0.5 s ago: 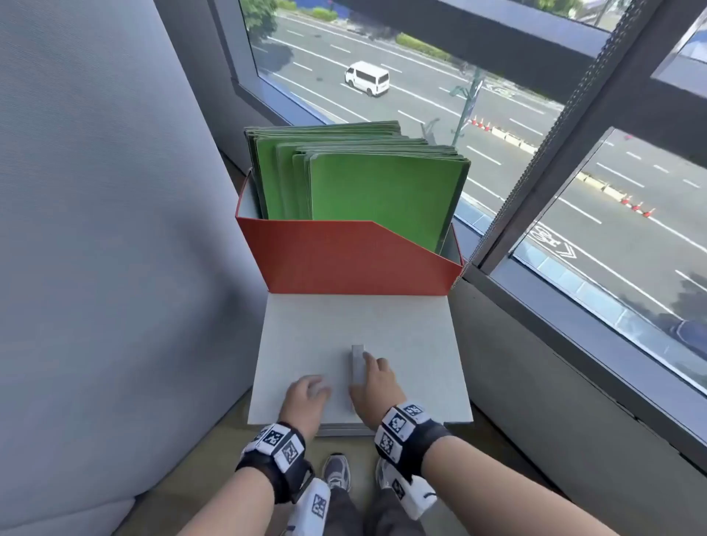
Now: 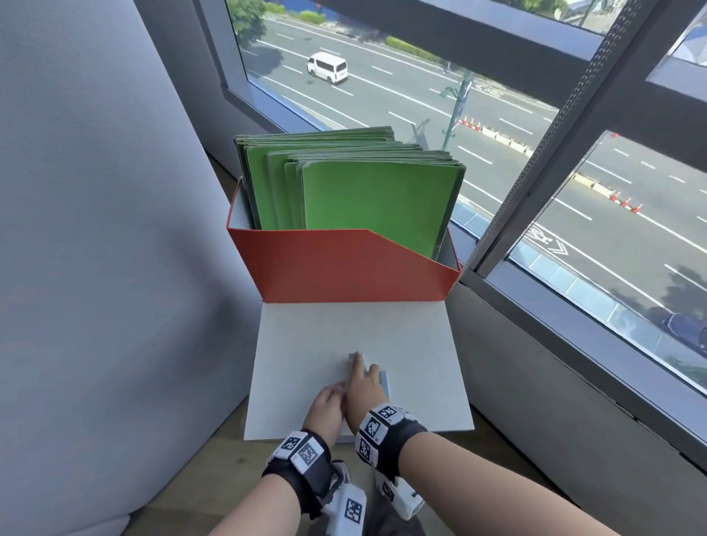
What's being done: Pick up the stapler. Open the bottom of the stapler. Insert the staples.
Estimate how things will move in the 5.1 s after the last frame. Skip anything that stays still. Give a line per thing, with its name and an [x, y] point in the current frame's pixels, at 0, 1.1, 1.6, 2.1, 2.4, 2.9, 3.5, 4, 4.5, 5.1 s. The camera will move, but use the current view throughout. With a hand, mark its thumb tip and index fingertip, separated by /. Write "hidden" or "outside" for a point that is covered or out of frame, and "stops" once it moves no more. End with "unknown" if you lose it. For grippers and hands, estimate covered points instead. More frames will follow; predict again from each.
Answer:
light grey stapler: [351, 368] [361, 390] [360, 385] [354, 369] [354, 367] [360, 363] [365, 364] [365, 364] [362, 359] [361, 358]
strip of metal staples: [383, 382] [383, 382] [383, 382] [383, 382] [386, 382] [377, 350] [366, 363] [368, 362] [365, 367] hidden
left hand: [342, 392]/[357, 389] [357, 401]/[368, 388] [351, 400]/[371, 394] [347, 373]/[368, 380] [347, 372]/[366, 377] [356, 367]/[371, 374] [362, 365]/[378, 378] [364, 367]/[379, 374] [362, 361]/[377, 378] [357, 366]/[371, 375]
right hand: [348, 393]/[351, 367] [366, 344]/[377, 354] [353, 307]/[375, 327] [388, 383]/[383, 361] [389, 385]/[387, 373] [381, 347]/[371, 335] [374, 361]/[362, 351] [375, 354]/[361, 350] [369, 360]/[355, 354] [368, 382]/[358, 377]

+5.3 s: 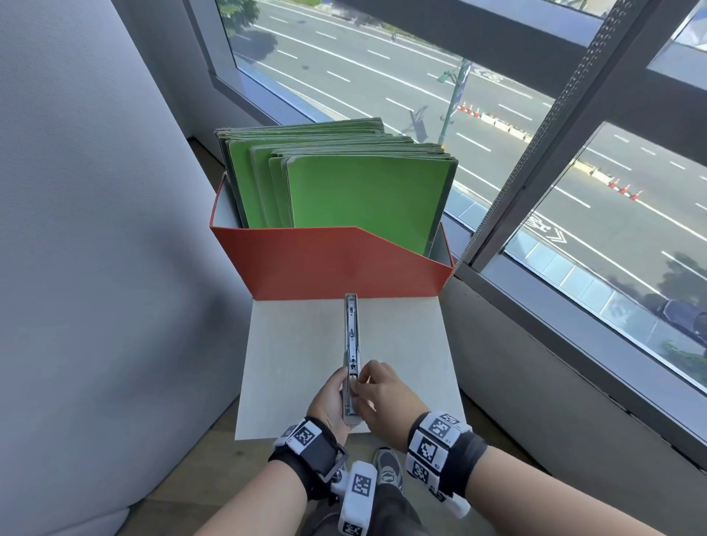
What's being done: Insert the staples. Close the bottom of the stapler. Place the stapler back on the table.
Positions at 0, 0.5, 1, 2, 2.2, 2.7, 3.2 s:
light grey stapler: [351, 358] [362, 369] [358, 365] [356, 364] [358, 366] [331, 342] [272, 313]
left hand: [349, 366]/[362, 378] [357, 375]/[374, 377] [355, 375]/[365, 380] [369, 352]/[372, 356] [369, 354]/[371, 357] [337, 338]/[338, 335] [278, 314]/[282, 315]
right hand: [357, 393]/[354, 393] [374, 297]/[378, 297] [362, 298]/[360, 301] [363, 378]/[368, 382] [357, 386]/[358, 389] [328, 373]/[329, 352] [272, 345]/[272, 334]

